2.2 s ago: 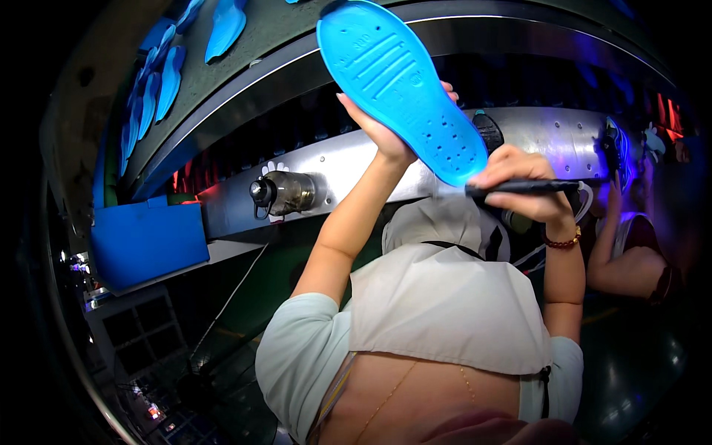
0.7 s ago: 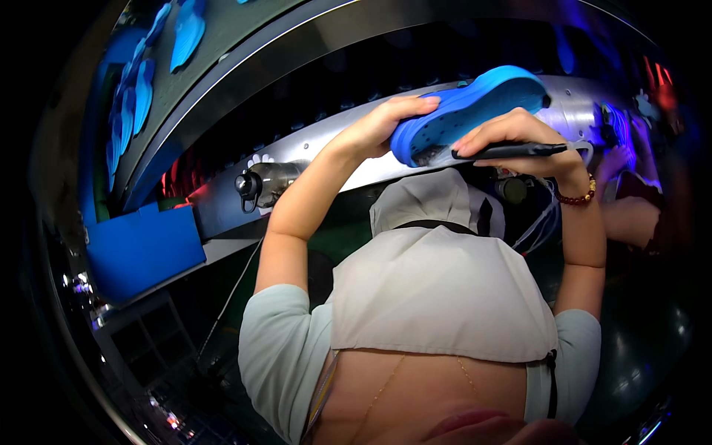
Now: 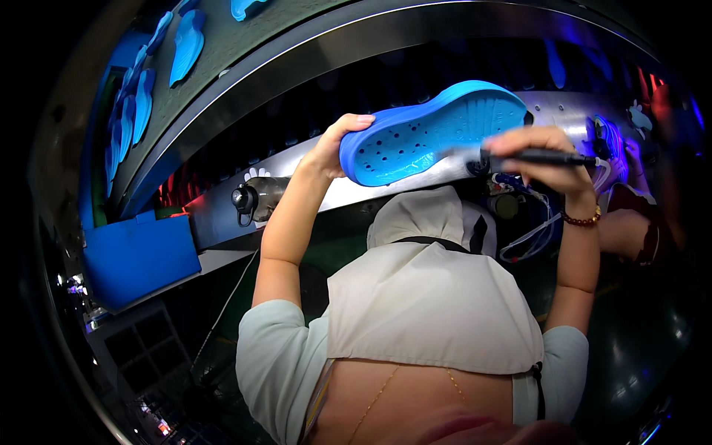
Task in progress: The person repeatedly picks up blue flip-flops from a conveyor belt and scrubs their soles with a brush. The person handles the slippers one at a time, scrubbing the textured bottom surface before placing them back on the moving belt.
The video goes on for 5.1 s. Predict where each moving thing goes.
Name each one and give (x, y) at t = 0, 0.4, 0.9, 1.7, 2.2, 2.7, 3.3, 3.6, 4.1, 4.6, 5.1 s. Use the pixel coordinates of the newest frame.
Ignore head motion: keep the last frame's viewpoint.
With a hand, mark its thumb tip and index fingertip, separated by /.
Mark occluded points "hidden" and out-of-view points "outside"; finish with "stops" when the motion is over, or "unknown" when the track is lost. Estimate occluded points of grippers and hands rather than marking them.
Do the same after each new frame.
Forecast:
black glue brush with hose: (523, 157) (477, 156) (471, 190) (466, 142) (461, 143) (454, 174) (482, 180) (496, 168) (497, 122) (534, 163) (532, 175)
blue shoe sole: (434, 133) (375, 126) (371, 130) (363, 80) (367, 80) (409, 110) (407, 164) (401, 161) (425, 144) (387, 40) outside
left hand: (357, 116)/(392, 128) (327, 104)/(386, 87) (317, 114)/(384, 85) (329, 90)/(382, 60) (337, 87)/(368, 65) (377, 90)/(407, 91) (403, 131)/(419, 137) (389, 131)/(408, 134) (402, 125)/(433, 128) (338, 59)/(378, 39) outside
right hand: (504, 174)/(492, 160) (470, 165)/(462, 149) (450, 189)/(441, 176) (466, 151)/(457, 135) (453, 165)/(447, 146) (448, 191)/(436, 177) (480, 189)/(463, 179) (489, 175)/(475, 165) (496, 119)/(489, 114) (542, 168)/(529, 158) (532, 172)/(524, 160)

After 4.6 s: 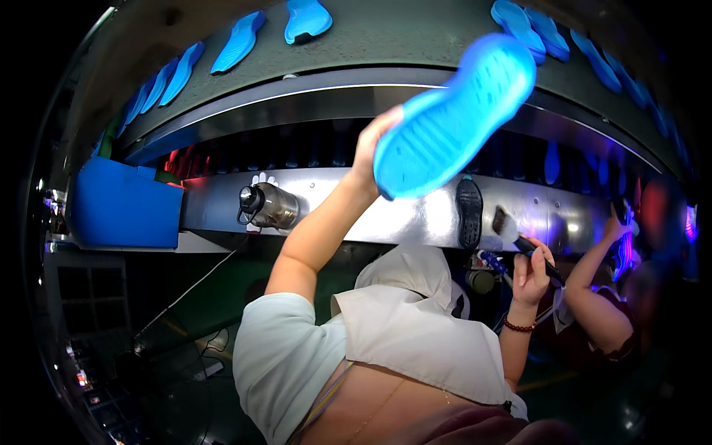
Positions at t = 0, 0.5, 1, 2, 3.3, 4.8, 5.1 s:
black glue brush with hose: (526, 246) (521, 256) (515, 245) (449, 180) (464, 220) (479, 259) (493, 261)
blue shoe sole: (454, 117) (355, 19) stops
blue shoe sole: (516, 24) (530, 40) (478, 72) (429, 205) (369, 149) (459, 214) (454, 215)
left hand: (398, 111)/(433, 104) (505, 26)/(501, 27) (441, 80)/(432, 75) (391, 169)/(438, 171) (317, 139)/(401, 118) (443, 192)/(450, 205) (427, 183)/(436, 203)
right hand: (532, 252)/(523, 241) (521, 253)/(517, 241) (515, 248)/(517, 237) (442, 180)/(442, 170) (448, 238)/(445, 221) (466, 264)/(458, 253) (480, 267)/(473, 255)

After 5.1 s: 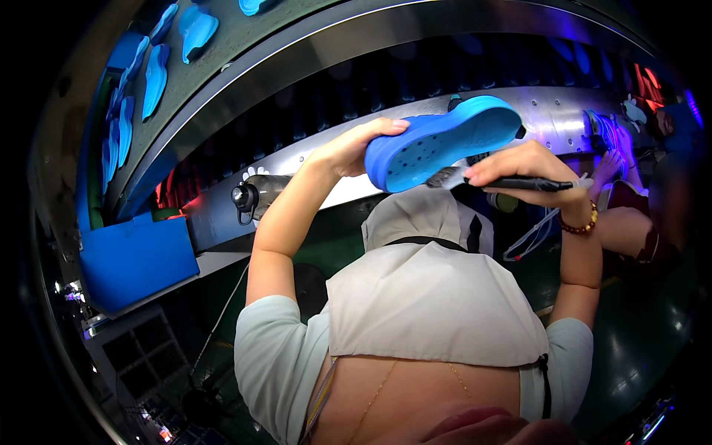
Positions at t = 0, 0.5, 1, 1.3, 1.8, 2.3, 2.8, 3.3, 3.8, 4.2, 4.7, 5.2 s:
black glue brush with hose: (506, 181) (516, 147) (529, 176) (527, 180) (503, 149) (486, 179) (503, 172) (491, 165) (485, 171) (508, 207) (537, 180) (516, 160)
blue shoe sole: (443, 142) (432, 128) (430, 123) (424, 124) (437, 143) (398, 121) (385, 104) (423, 80) (429, 74) (482, 135) (464, 149) (469, 128)
left hand: (404, 116)/(424, 133) (363, 113)/(390, 124) (354, 110)/(379, 118) (347, 97)/(379, 104) (389, 102)/(456, 103) (336, 111)/(410, 74) (309, 101)/(389, 57) (366, 110)/(426, 73) (376, 88)/(415, 68) (448, 108)/(465, 122) (448, 128)/(453, 138) (438, 110)/(462, 119)
right hand: (494, 191)/(481, 180) (502, 161)/(494, 146) (510, 182)/(501, 167) (515, 190)/(508, 171) (490, 152)/(485, 141) (469, 180)/(467, 170) (494, 187)/(488, 174) (491, 171)/(484, 154) (477, 182)/(472, 169) (495, 206)/(483, 199) (527, 185)/(516, 174) (515, 161)/(504, 150)

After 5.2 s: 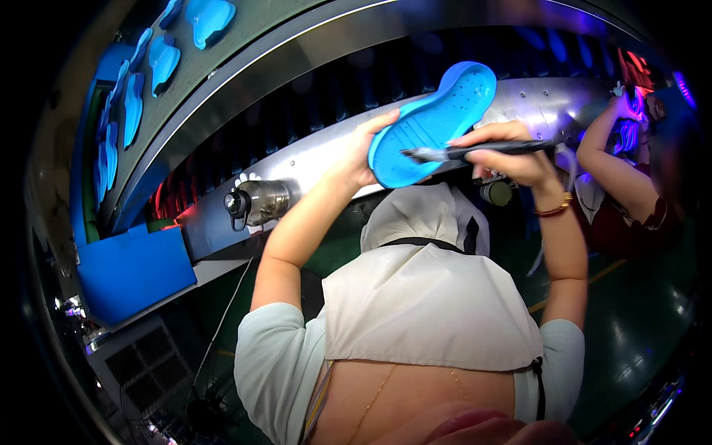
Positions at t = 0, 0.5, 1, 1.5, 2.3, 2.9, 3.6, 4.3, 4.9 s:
black glue brush with hose: (481, 150) (479, 178) (510, 142) (512, 152) (530, 126) (498, 82) (482, 137) (507, 130) (508, 135)
blue shoe sole: (434, 126) (438, 116) outside stops
blue shoe sole: outside outside outside outside (447, 88) (469, 120) (448, 120) (423, 68) (408, 43)
left hand: (396, 109)/(426, 117) (401, 101)/(424, 107) outside outside (373, 110)/(421, 97) (408, 100)/(473, 105) (383, 100)/(449, 94) (342, 86)/(428, 56) (315, 69)/(399, 30)
right hand: (479, 152)/(467, 142) (482, 166)/(472, 161) (523, 139)/(511, 135) (515, 144)/(503, 143) (529, 130)/(524, 116) (483, 81)/(478, 73) (465, 133)/(458, 120) (493, 158)/(487, 142) (492, 149)/(485, 133)

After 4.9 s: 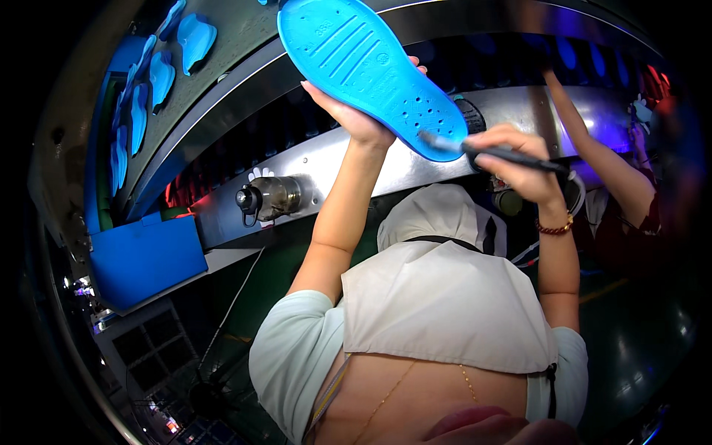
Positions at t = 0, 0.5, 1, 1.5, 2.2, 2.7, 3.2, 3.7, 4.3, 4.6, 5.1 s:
black glue brush with hose: (498, 155) (483, 157) (519, 169) (536, 171) (478, 166) (497, 170) (495, 178) (482, 155) (496, 145) (518, 159) (535, 137)
blue shoe sole: (369, 76) (434, 58) (492, 124) (465, 132) (431, 127) (401, 106) (388, 74) (418, 48) (464, 71) (481, 121) (459, 125)
left hand: (299, 92)/(383, 44) (377, 89)/(431, 69) (446, 104)/(465, 120) (414, 107)/(434, 123) (381, 94)/(445, 92) (336, 85)/(407, 58) (306, 55)/(387, 20) (371, 66)/(406, 41) (408, 59)/(444, 65) (450, 94)/(466, 111) (429, 102)/(440, 113)
right hand: (481, 170)/(473, 153) (479, 163)/(469, 147) (504, 187)/(493, 173) (521, 170)/(512, 156) (471, 168)/(466, 156) (481, 171)/(474, 150) (493, 180)/(483, 165) (481, 157)/(472, 139) (489, 167)/(476, 153) (501, 171)/(487, 162) (524, 145)/(512, 134)

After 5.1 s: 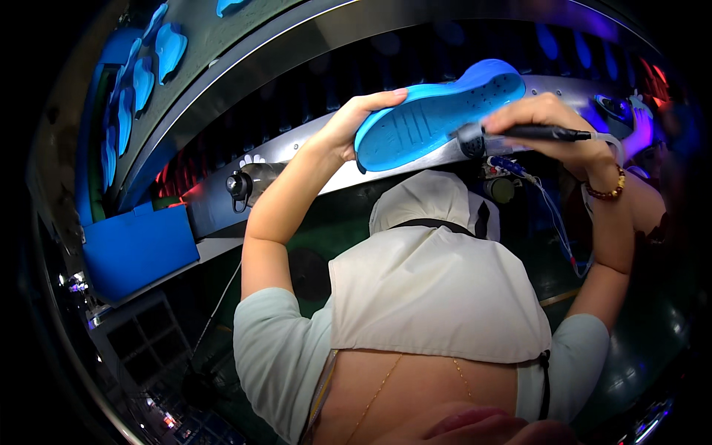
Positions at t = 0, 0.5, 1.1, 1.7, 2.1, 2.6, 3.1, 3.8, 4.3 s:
black glue brush with hose: (523, 132) (500, 112) (525, 140) (513, 153) (529, 141) (506, 101) (458, 126) (485, 122) (493, 132)
blue shoe sole: (439, 117) (452, 101) (413, 12) outside stops
blue shoe sole: hidden hidden hidden outside outside (449, 114) (424, 108) (441, 108) (386, 71)
left hand: (409, 93)/(423, 103) (408, 86)/(435, 93) (347, 18)/(395, 7) outside (409, 14)/(392, 5) (425, 94)/(468, 102) (380, 92)/(433, 85) (377, 85)/(449, 77) (323, 85)/(405, 46)
right hand: (510, 140)/(498, 128) (488, 113)/(478, 108) (531, 139)/(515, 129) (514, 154)/(510, 141) (529, 142)/(527, 128) (513, 100)/(503, 89) (448, 126)/(445, 117) (473, 128)/(465, 115) (478, 142)/(470, 130)

